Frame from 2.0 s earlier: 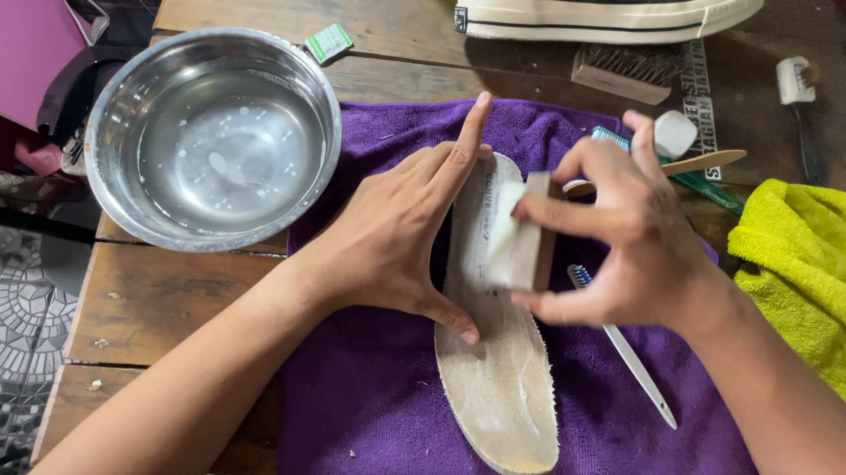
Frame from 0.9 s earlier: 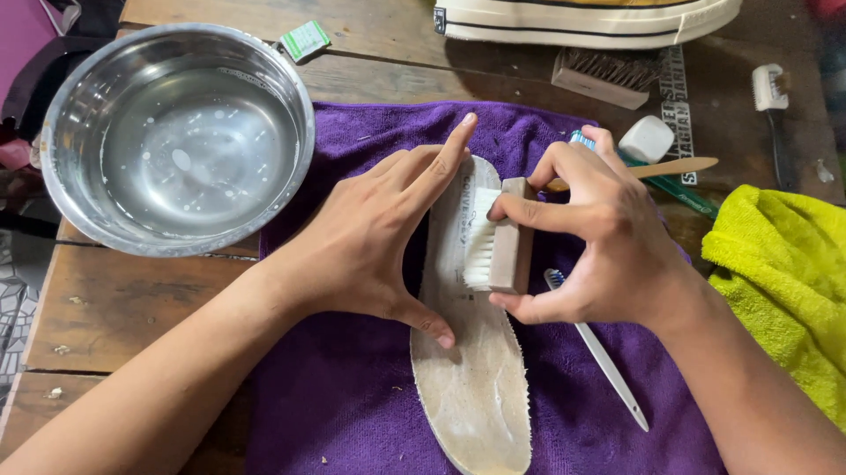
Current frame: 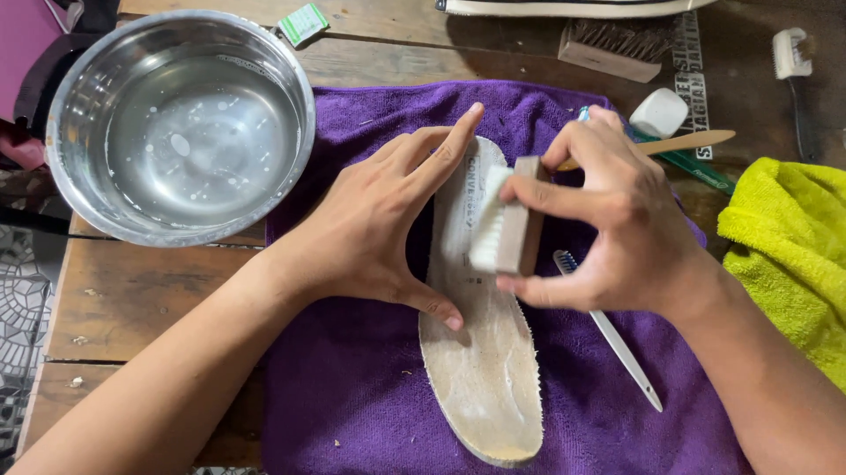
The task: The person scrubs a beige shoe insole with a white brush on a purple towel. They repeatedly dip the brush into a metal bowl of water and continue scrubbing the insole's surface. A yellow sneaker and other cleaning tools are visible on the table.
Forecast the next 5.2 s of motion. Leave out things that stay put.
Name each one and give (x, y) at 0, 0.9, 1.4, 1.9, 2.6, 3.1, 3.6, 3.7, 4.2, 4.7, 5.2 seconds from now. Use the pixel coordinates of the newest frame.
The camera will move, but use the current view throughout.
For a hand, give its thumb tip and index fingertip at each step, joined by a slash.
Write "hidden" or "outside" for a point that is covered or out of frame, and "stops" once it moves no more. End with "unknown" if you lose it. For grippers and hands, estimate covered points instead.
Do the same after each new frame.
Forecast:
wooden brush with white bristles: (509, 222) (498, 273) (521, 371) (524, 378) (534, 394) (546, 359) (533, 340) (530, 292) (545, 203) (504, 266) (552, 381)
beige shoe insole: (476, 303) (474, 300) (471, 305) (469, 306) (470, 305) (471, 304) (470, 299) (474, 297) (467, 239) (457, 254) (465, 254)
left hand: (464, 339)/(474, 111) (464, 339)/(476, 106) (459, 332)/(487, 121) (464, 333)/(492, 134) (459, 332)/(494, 136) (461, 334)/(495, 139) (470, 227)/(477, 109) (460, 208)/(478, 101) (428, 140)/(463, 108) (433, 393)/(510, 169) (437, 396)/(514, 180)
right hand: (492, 281)/(506, 192) (493, 336)/(491, 253) (520, 433)/(512, 354) (521, 444)/(511, 358) (534, 457)/(523, 370) (543, 414)/(537, 337) (533, 413)/(516, 313) (524, 361)/(519, 266) (532, 287)/(552, 174) (494, 331)/(499, 249) (578, 458)/(514, 359)

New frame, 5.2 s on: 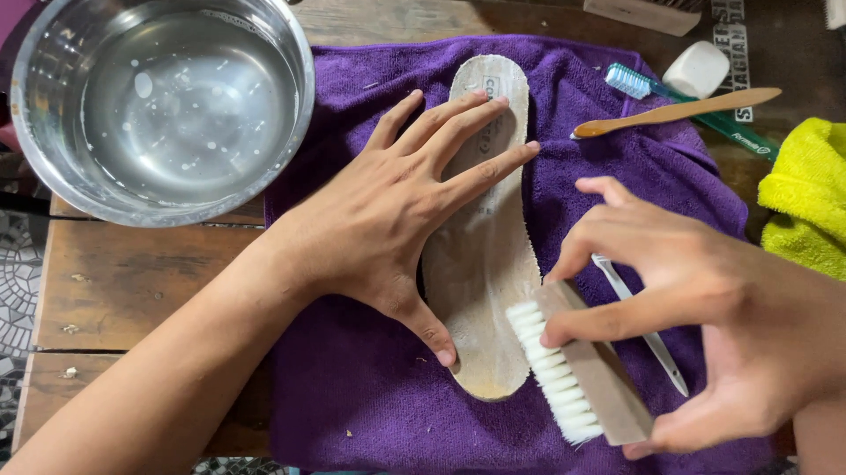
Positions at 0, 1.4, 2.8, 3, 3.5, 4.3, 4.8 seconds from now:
wooden brush with white bristles: (582, 367) (504, 346) (542, 274) (542, 296) (550, 349) (583, 248) (564, 167)
left hand: (453, 381)/(539, 145) (440, 354)/(529, 144) (443, 357)/(528, 135) (446, 360)/(526, 135) (447, 365)/(524, 126) (492, 206)/(482, 42) (481, 179)/(480, 55)
right hand: (610, 448)/(541, 343) (496, 397)/(491, 324) (532, 336)/(521, 254) (543, 365)/(519, 276) (558, 421)/(534, 346) (591, 329)/(573, 192) (540, 246)/(655, 58)

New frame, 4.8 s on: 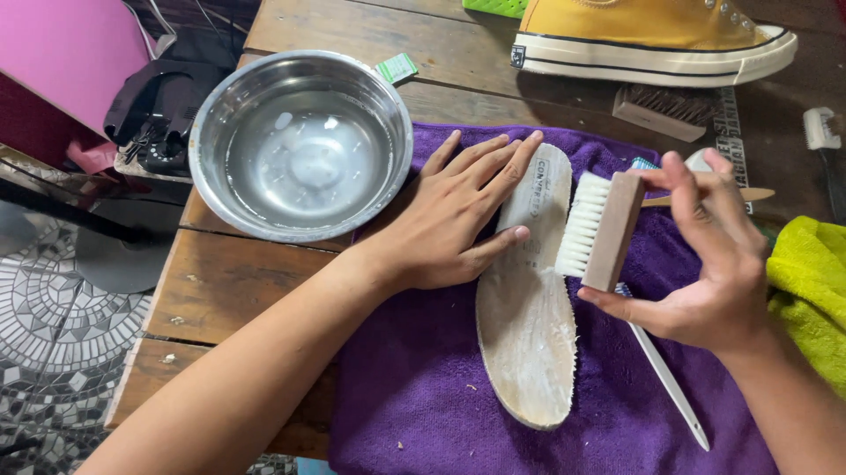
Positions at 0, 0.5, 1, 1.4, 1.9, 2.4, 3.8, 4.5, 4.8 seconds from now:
wooden brush with white bristles: (601, 230) (364, 153) (345, 144) (342, 147) (344, 143) (373, 132) (402, 140) (568, 194) (556, 216)
left hand: (530, 234)/(538, 141) (522, 230)/(519, 158) (522, 230)/(512, 158) (522, 228)/(509, 164) (522, 229)/(506, 162) (521, 232)/(512, 165) (528, 243)/(518, 162) (517, 322)/(520, 148) (484, 365)/(527, 156)
right hand: (576, 294)/(676, 157) (396, 224)/(341, 106) (360, 190)/(312, 113) (355, 197)/(309, 123) (358, 195)/(310, 115) (374, 193)/(346, 120) (396, 192)/(384, 130) (567, 241)/(573, 138) (550, 270)/(552, 188)

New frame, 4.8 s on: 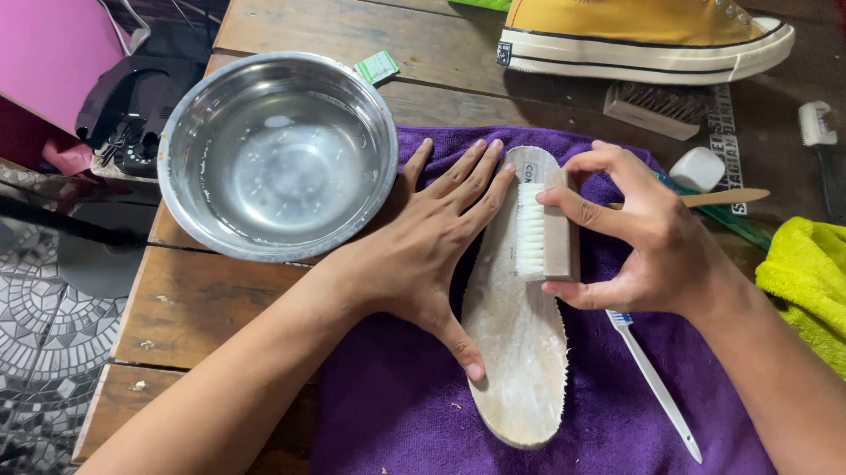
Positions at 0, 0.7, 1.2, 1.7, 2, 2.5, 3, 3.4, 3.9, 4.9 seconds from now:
wooden brush with white bristles: (547, 230) (532, 249) (531, 228) (530, 291) (528, 267) (518, 349) (516, 258) (519, 247) (510, 328) (505, 312)
right hand: (542, 285)/(543, 201) (521, 308)/(525, 224) (533, 304)/(526, 189) (514, 358)/(516, 265) (513, 333)/(514, 244) (512, 426)/(494, 335) (493, 319)/(502, 245) (493, 312)/(504, 229) (495, 411)/(488, 315) (481, 389)/(488, 294)

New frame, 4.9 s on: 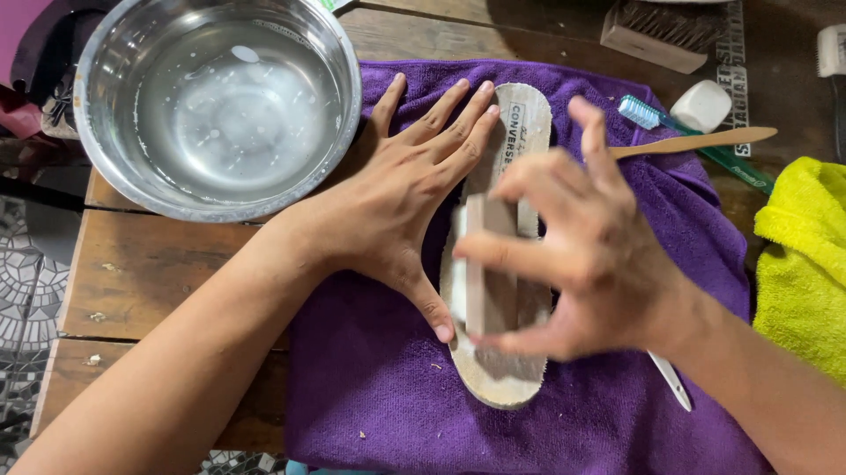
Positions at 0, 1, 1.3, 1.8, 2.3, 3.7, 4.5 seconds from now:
wooden brush with white bristles: (485, 267) (503, 309) (493, 299) (492, 367) (490, 278) (519, 222) (540, 185)
right hand: (460, 348)/(467, 247) (487, 393)/(483, 296) (478, 378)/(473, 277) (483, 446)/(454, 357) (476, 353)/(477, 261) (499, 292)/(509, 202) (511, 253)/(537, 167)

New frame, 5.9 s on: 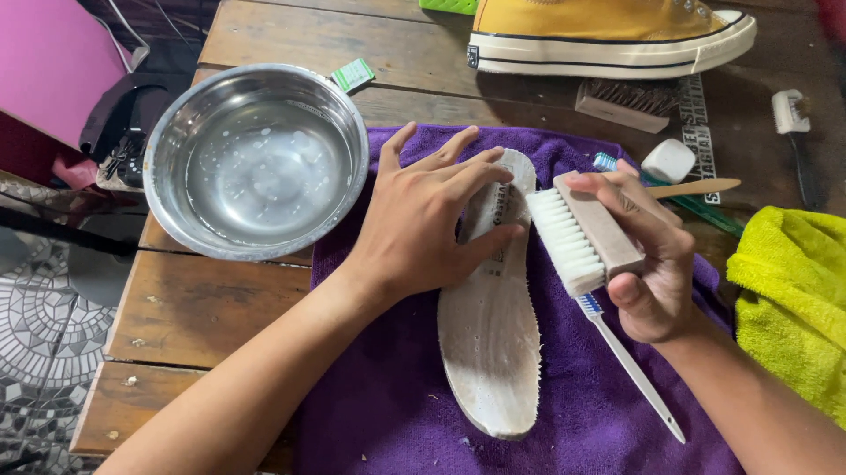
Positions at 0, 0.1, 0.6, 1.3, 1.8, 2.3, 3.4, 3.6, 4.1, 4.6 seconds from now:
wooden brush with white bristles: (586, 234) (575, 242) (571, 238) (558, 241) (569, 227) (630, 221) (506, 294) (504, 263) (512, 266) (499, 314)
beige shoe insole: (490, 290) (492, 293) (493, 292) (493, 293) (491, 294) (499, 298) (482, 352) (481, 348) (480, 354) (480, 358)
left hand: (521, 234)/(509, 181) (532, 244)/(519, 204) (483, 189)/(483, 196) (431, 228)/(436, 232) (493, 205)/(507, 140) (480, 187)/(530, 164) (460, 271)/(504, 157) (451, 276)/(504, 160) stops
right hand: (624, 288)/(585, 187) (605, 301)/(570, 196) (599, 291)/(565, 193) (578, 295)/(557, 198) (584, 275)/(569, 181) (647, 302)/(640, 168) (483, 361)/(486, 272) (484, 337)/(487, 236) (489, 333)/(504, 244) (482, 382)/(484, 297)

